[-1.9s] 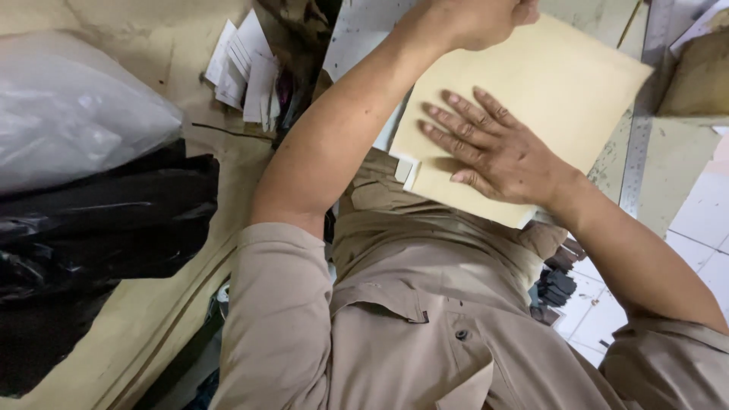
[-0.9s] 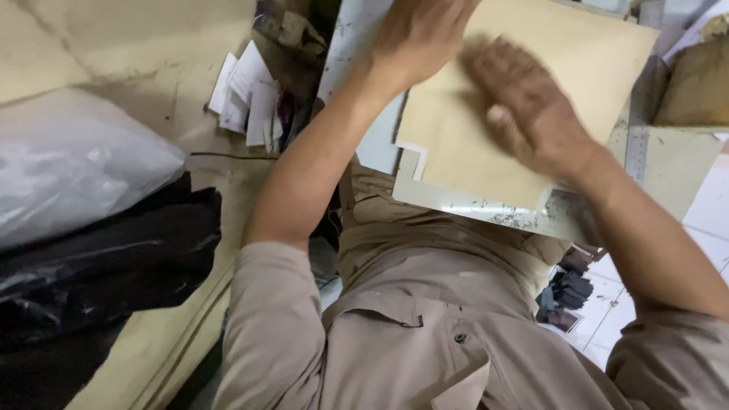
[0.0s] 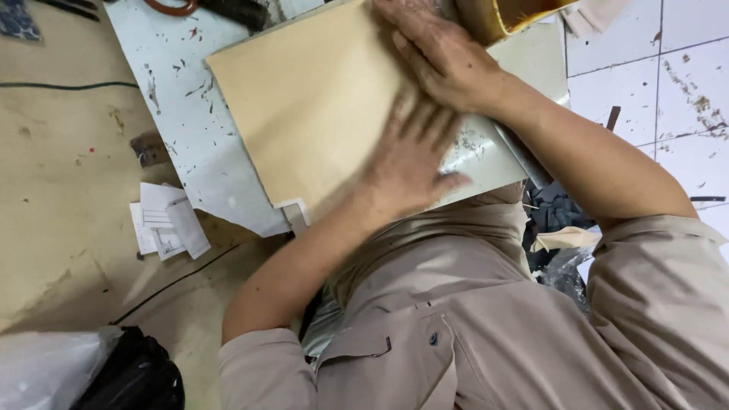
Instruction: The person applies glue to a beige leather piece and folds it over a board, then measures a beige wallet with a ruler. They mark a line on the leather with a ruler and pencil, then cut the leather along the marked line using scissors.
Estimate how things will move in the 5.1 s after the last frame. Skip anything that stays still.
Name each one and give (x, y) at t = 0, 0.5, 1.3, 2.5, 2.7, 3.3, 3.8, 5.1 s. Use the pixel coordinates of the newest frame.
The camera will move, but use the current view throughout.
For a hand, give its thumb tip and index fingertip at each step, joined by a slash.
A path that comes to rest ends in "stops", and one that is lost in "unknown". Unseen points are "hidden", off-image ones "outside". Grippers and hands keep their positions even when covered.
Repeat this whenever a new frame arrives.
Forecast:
beige leather piece: (336, 108) (336, 108) (336, 108) (336, 108) (336, 108) (336, 108) (336, 117) (330, 127)
left hand: (476, 184)/(467, 114) (418, 208)/(379, 140) (236, 160)/(218, 144) (262, 143)/(257, 114) (282, 104)/(274, 63) (330, 70)/(305, 19) (323, 36)/(305, 27) (323, 281)/(315, 261)
right hand: (396, 42)/(375, 4) (359, 127)/(338, 68) (307, 225)/(259, 200) (264, 129)/(238, 70) (307, 101)/(295, 33) (348, 70)/outside (361, 56)/outside (395, 207)/(386, 212)

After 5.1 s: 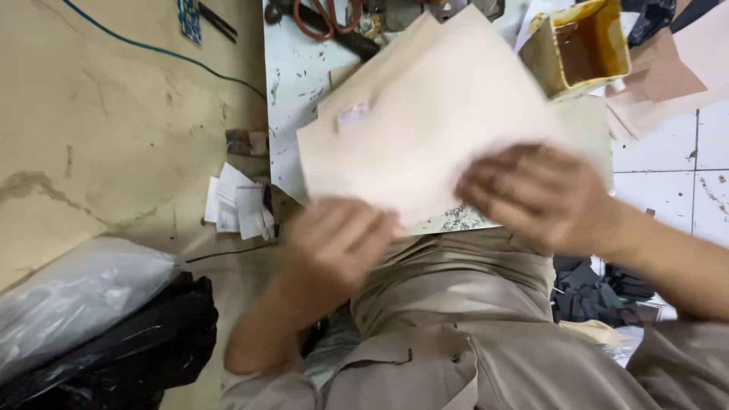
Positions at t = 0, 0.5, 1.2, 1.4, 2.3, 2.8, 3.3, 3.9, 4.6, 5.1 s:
beige leather piece: (427, 125) (406, 151) (419, 143) stops
beige wallet with gold clasp: hidden hidden hidden hidden (655, 142) (591, 131) (565, 140) outside outside (564, 306)
left hand: (405, 229)/(397, 218) (407, 190)/(382, 148) (414, 169)/(390, 128) (421, 214)/(395, 166) (408, 110)/(386, 70) (482, 142)/(470, 93) (480, 145)/(475, 92) (484, 146)/(469, 94) (665, 290)/(653, 315) (478, 282)/(454, 211)
right hand: (467, 194)/(462, 191) (386, 191)/(376, 136) (404, 158)/(403, 108) (436, 163)/(440, 115) (689, 144)/(676, 155) (578, 153)/(583, 150) (548, 161)/(550, 155) outside unknown

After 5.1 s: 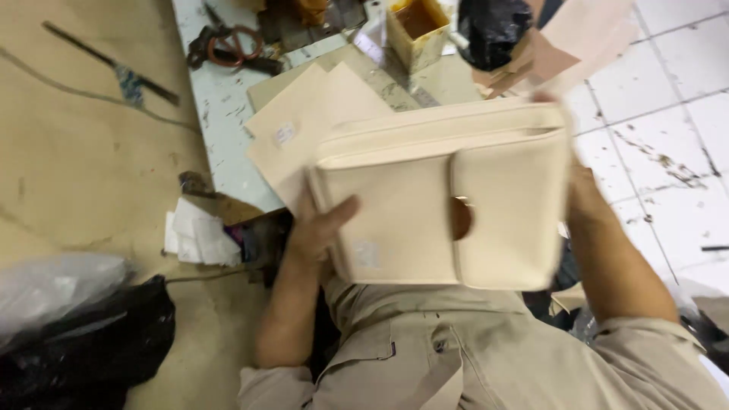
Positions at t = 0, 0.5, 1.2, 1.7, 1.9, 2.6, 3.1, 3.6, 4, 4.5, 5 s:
beige wallet with gold clasp: (439, 196) (338, 184) (334, 168) (343, 163) (361, 167) (361, 163) (366, 162) (378, 169) (374, 176) (384, 168) (381, 185)
metal ruler: (410, 87) (410, 87) (417, 91) (426, 89) (400, 83) (480, 139) (476, 76) (474, 65) (480, 63) (519, 102) (502, 140)
left hand: (369, 199)/(342, 155) (286, 189)/(259, 175) (353, 174)/(321, 143) (416, 191)/(412, 143) (455, 218)/(454, 169) (432, 219)/(434, 184) (388, 180)/(397, 150) (404, 206)/(389, 178) (434, 180)/(386, 170) (366, 190)/(370, 191) (342, 219)/(340, 223)
right hand: (570, 150)/(537, 118) (418, 100)/(404, 91) (435, 125)/(438, 101) (443, 111)/(448, 97) (473, 126)/(474, 104) (489, 148)/(494, 129) (462, 138)/(476, 129) (449, 131)/(477, 138) (449, 131)/(473, 142) (473, 144)/(484, 147) (459, 173)/(469, 171)

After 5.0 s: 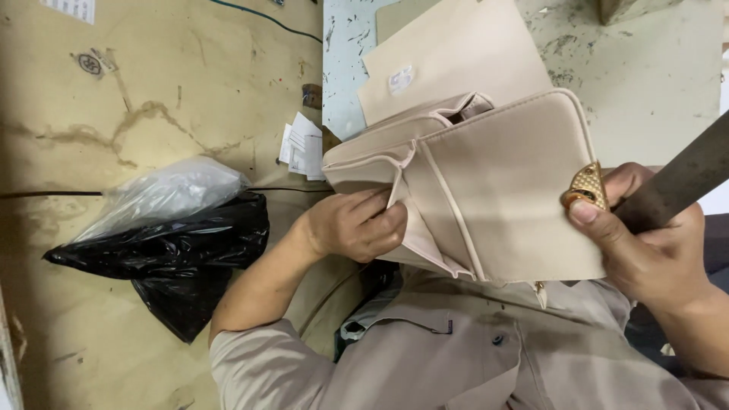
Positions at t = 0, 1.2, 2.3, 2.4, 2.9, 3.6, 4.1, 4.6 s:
beige wallet with gold clasp: (461, 191) (453, 151) (453, 145) stops
metal ruler: (683, 180) (652, 126) stops
left hand: (397, 222)/(397, 221) (466, 177)/(472, 116) (473, 175)/(473, 115) (473, 175)/(472, 116) (473, 178)/(470, 117) (478, 187)/(473, 111) stops
right hand: (579, 207)/(595, 209) (644, 122)/(721, 116) (623, 128)/(706, 121) (622, 127)/(705, 119) (630, 125)/(704, 120) (625, 128)/(702, 118) stops

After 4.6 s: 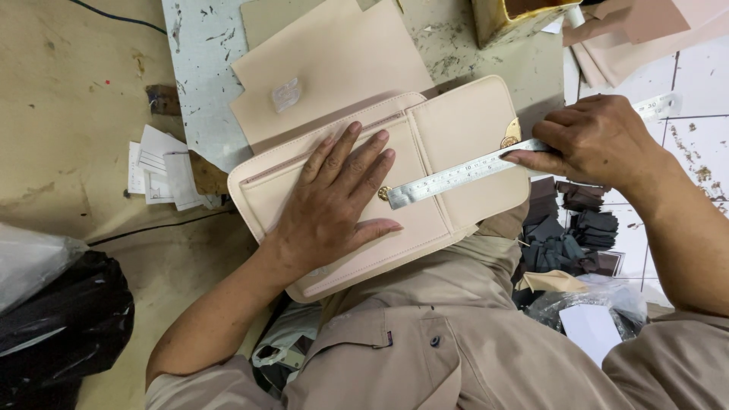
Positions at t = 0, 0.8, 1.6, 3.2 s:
metal ruler: (531, 150) (530, 150) (531, 151) (590, 59)
left hand: (404, 228)/(392, 152) (405, 229)/(391, 149) (403, 229)/(390, 148) (371, 185)/(329, 102)
right hand: (511, 158)/(566, 150) (509, 157)/(564, 149) (511, 157)/(560, 147) (535, 149)/(538, 137)

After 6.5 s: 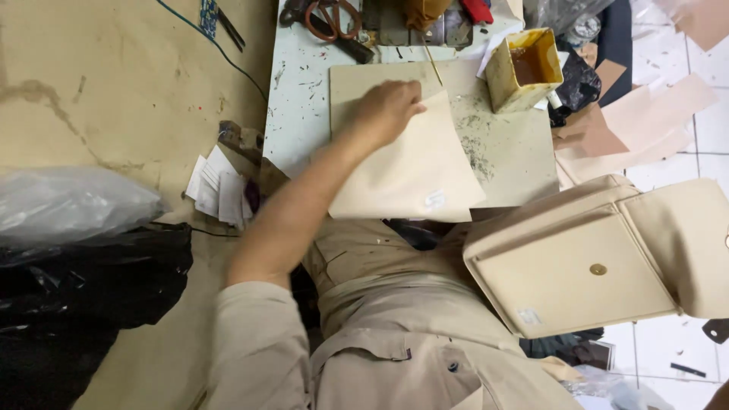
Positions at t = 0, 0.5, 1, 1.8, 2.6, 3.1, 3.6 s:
beige leather piece: (404, 162) (391, 171) (391, 171) (391, 171) (391, 171) (396, 178) (390, 173)
beige wallet with gold clasp: hidden (568, 260) (567, 266) (535, 292) (515, 257) (537, 233) (537, 233)
metal ruler: hidden hidden (623, 260) (535, 253) (536, 220) (438, 183) (397, 185)
left hand: (416, 117)/(410, 115) (533, 266)/(533, 189) (527, 248)/(517, 207) (521, 253)/(503, 234) (449, 275)/(460, 261) (365, 140)/(359, 135) (368, 135)/(355, 124)

